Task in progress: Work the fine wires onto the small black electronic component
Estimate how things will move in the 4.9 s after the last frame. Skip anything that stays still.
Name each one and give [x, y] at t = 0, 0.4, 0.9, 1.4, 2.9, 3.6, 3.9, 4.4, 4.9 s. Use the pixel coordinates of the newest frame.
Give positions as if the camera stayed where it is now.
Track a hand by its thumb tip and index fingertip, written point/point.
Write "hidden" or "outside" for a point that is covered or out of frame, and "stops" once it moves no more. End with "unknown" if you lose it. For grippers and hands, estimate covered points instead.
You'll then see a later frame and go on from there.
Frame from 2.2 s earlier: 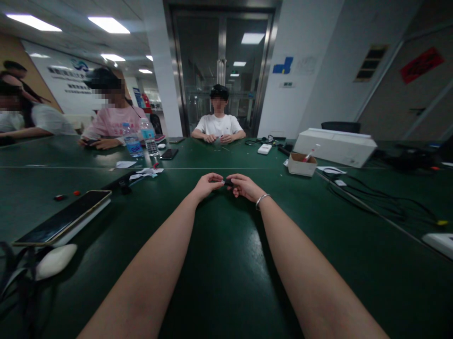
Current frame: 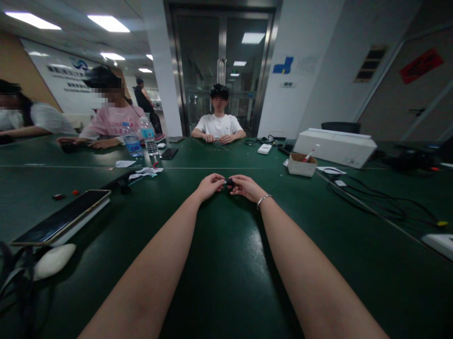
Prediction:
left hand: [226, 182]/[225, 179] [226, 181]/[225, 180] [225, 181]/[225, 179] [226, 181]/[223, 183] [225, 178]/[223, 182] [223, 176]/[220, 186] [220, 174]/[218, 185] [223, 175]/[221, 187] [224, 177]/[221, 187]

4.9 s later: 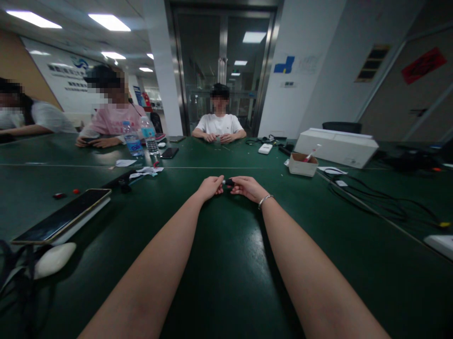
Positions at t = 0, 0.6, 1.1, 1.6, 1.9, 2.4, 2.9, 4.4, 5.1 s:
left hand: [225, 176]/[222, 187] [227, 180]/[224, 180] [224, 177]/[224, 179] [223, 178]/[221, 175] [224, 181]/[221, 176] stops

